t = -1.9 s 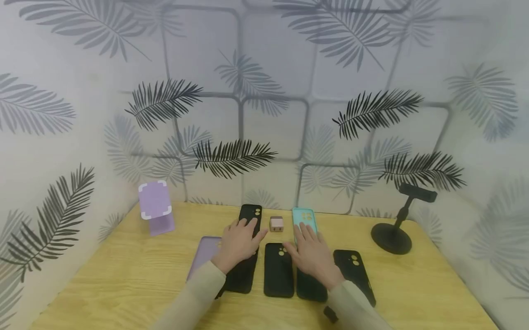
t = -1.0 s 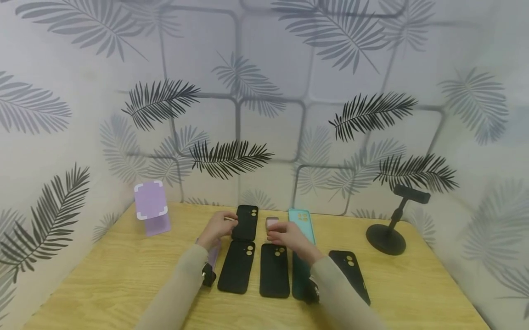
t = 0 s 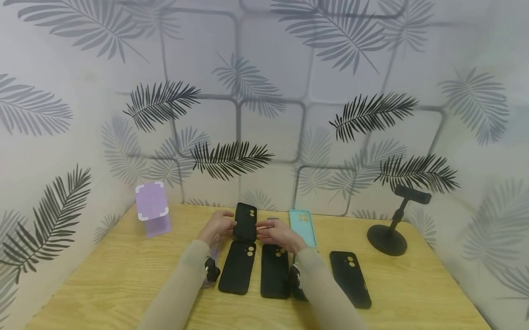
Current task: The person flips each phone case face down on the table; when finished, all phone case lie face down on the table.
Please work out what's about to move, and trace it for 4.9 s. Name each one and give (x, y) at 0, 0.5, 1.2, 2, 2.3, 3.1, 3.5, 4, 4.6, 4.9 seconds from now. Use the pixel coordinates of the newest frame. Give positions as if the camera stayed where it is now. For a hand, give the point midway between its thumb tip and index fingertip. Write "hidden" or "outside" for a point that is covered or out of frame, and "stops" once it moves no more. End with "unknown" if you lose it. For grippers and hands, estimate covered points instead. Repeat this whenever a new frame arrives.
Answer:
left hand: (239, 215) (250, 211) (251, 217) (243, 218) (242, 218) (242, 217) (237, 215) (228, 224) (212, 237) (203, 241)
right hand: (259, 224) (255, 218) (258, 214) (260, 223) (259, 224) (260, 224) (260, 221) (242, 233) (228, 250) (223, 255)

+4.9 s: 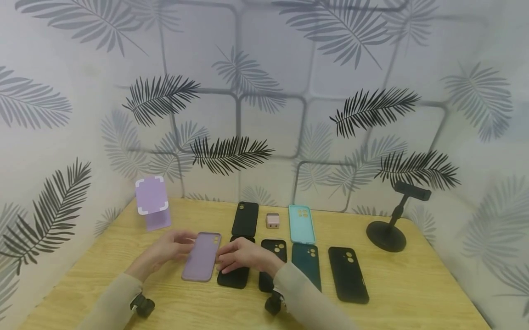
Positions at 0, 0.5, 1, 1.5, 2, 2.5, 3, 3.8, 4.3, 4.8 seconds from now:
left hand: (203, 236) (200, 237) (201, 233) (208, 232) (212, 234) (213, 239) (209, 238) (203, 237) (202, 238) (203, 233)
right hand: (222, 250) (219, 252) (216, 249) (214, 244) (212, 240) (215, 241) (221, 241) (219, 246) (222, 246) (229, 241)

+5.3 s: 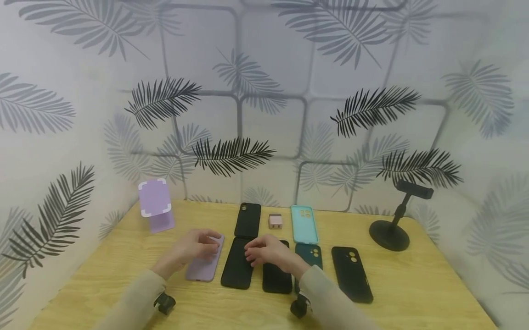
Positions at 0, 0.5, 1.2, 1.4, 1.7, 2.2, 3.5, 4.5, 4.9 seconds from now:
left hand: (224, 236) (234, 241) (233, 236) (233, 234) (237, 232) (242, 232) (240, 240) (237, 237) (243, 234)
right hand: (249, 242) (257, 249) (255, 250) (254, 250) (251, 247) (246, 244) (255, 248) (256, 251) (264, 247)

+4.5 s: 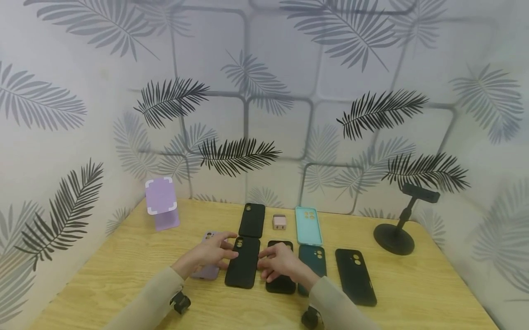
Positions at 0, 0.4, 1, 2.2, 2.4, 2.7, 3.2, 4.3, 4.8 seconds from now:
left hand: (241, 237) (247, 234) (263, 242) (274, 236) (276, 236) (279, 241) (279, 245) (275, 243) (283, 240)
right hand: (260, 251) (268, 247) (291, 248) (281, 247) (278, 244) (277, 244) (285, 246) (292, 254) (306, 252)

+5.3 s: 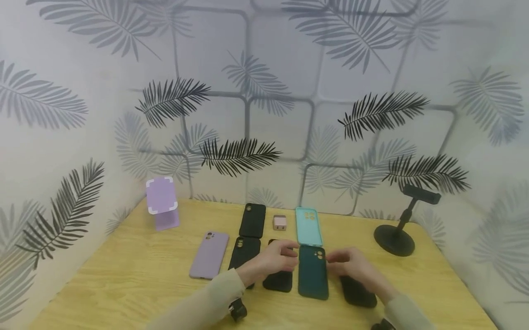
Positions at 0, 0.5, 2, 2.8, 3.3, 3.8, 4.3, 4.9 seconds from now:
left hand: (298, 245) (304, 252) (306, 244) (310, 253) (308, 252) (307, 253) (307, 253) (305, 248)
right hand: (323, 256) (324, 261) (311, 250) (319, 250) (324, 258) stops

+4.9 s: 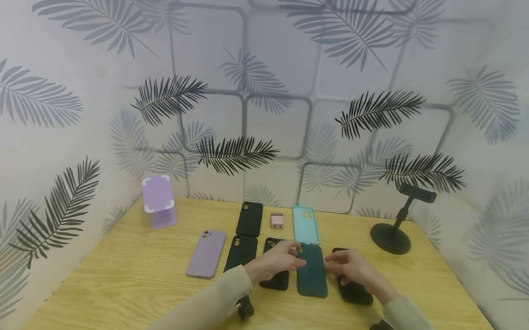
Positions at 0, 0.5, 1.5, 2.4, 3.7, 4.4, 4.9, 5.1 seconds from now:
left hand: (302, 247) (298, 233) (296, 220) (308, 217) (301, 223) (300, 222) (305, 222) (308, 227)
right hand: (320, 255) (317, 240) (315, 226) (310, 216) (318, 227) (319, 227) (326, 227) (330, 231)

